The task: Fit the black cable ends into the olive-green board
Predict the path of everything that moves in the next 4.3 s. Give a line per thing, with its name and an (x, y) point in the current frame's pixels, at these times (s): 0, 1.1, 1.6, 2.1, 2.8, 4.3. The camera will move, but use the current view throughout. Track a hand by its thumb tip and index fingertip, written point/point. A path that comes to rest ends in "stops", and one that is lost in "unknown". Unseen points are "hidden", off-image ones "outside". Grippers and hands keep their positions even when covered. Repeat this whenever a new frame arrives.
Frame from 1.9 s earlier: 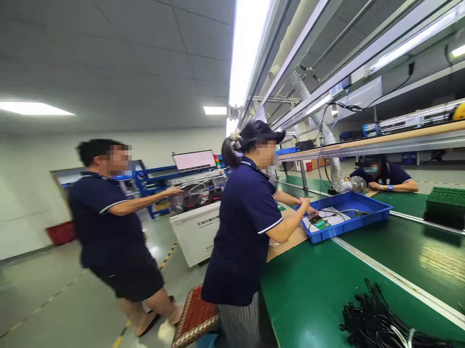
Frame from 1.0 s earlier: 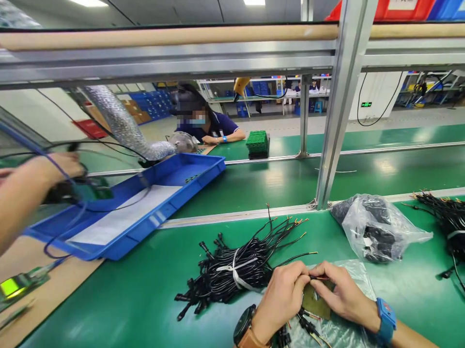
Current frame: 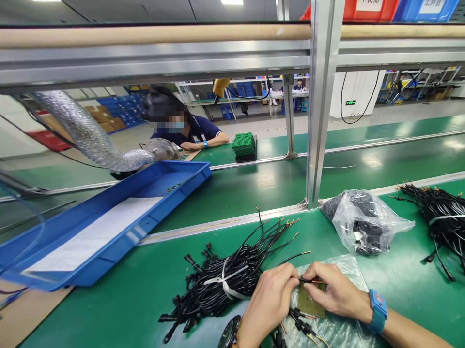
left hand: (293, 277)/(293, 290) (294, 275)/(295, 289) (292, 279)/(294, 291) (293, 276)/(296, 287) (296, 278)/(302, 283) (294, 286)/(297, 291)
right hand: (309, 286)/(308, 287) (307, 285)/(302, 282) (303, 287)/(304, 292) (359, 221)/(363, 234) (359, 232)/(356, 233) (319, 281)/(315, 288)

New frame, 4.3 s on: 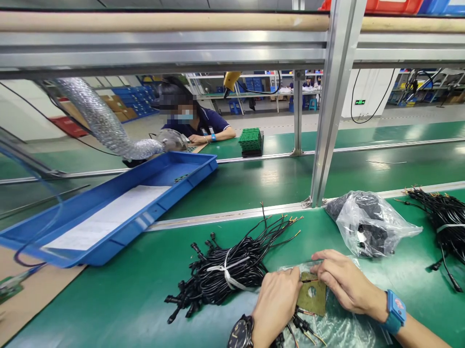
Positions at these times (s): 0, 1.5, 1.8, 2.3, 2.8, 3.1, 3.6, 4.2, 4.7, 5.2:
left hand: (294, 282)/(296, 288) (305, 276)/(308, 284) (305, 275)/(309, 284) (305, 275)/(309, 282) (305, 276)/(307, 287) (304, 276)/(305, 289) (307, 281)/(308, 288) (309, 280)/(311, 284) (305, 277)/(309, 286) (306, 276)/(309, 288)
right hand: (320, 280)/(315, 286) (319, 270)/(311, 266) (318, 270)/(312, 267) (317, 271)/(312, 268) (316, 274)/(312, 270) (315, 273)/(312, 269) (317, 276)/(313, 274) (316, 273)/(314, 272) (317, 275)/(312, 274) (317, 274)/(312, 276)

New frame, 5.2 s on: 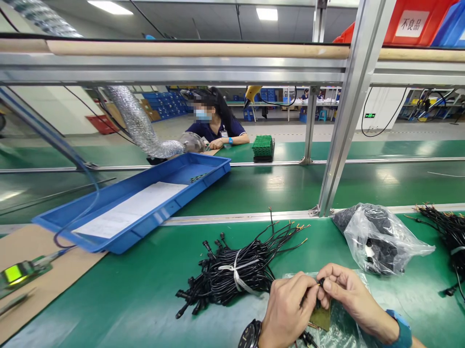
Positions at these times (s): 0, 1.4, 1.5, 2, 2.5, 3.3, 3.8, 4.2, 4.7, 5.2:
small black rubber sleeve: (321, 281) (315, 281) (315, 279) (311, 287) (312, 287) (312, 290) (314, 289) hidden hidden hidden
left hand: (312, 285)/(315, 297) (307, 280)/(309, 290) (307, 280)/(308, 290) (305, 284)/(303, 297) (306, 284)/(302, 298) (305, 287)/(301, 302) (304, 287)/(303, 303) (297, 274)/(300, 274) (278, 261)/(286, 246) (299, 288)/(304, 294)
right hand: (324, 283)/(318, 285) (317, 286)/(313, 286) (319, 285)/(316, 285) (315, 291)/(311, 295) (316, 292)/(313, 293) (315, 296)/(311, 298) (318, 298)/(312, 290) (366, 248)/(368, 258) (365, 249)/(361, 246) (366, 242)/(364, 244)

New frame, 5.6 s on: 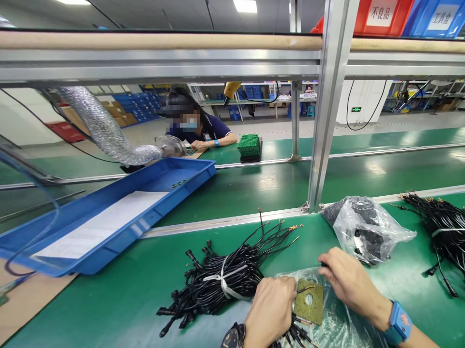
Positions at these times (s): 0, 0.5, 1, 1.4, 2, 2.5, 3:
black cable with stripped end: (300, 291) (299, 293) (302, 290) (302, 286) (310, 300) (298, 287) (298, 286)
small black rubber sleeve: (323, 264) (319, 269) (314, 274) (318, 262) (315, 266) (313, 275) (313, 278)
left hand: (287, 292)/(289, 301) (285, 295)/(287, 305) (291, 291)/(294, 301) (293, 289)/(297, 291) (318, 298)/(320, 301) (303, 281)/(308, 291) (302, 280)/(307, 290)
right hand: (322, 268)/(320, 265) (313, 294)/(308, 297) (316, 278)/(313, 281) (322, 265)/(310, 260) (316, 268)/(311, 267) (314, 278)/(308, 277) (314, 280)/(308, 281)

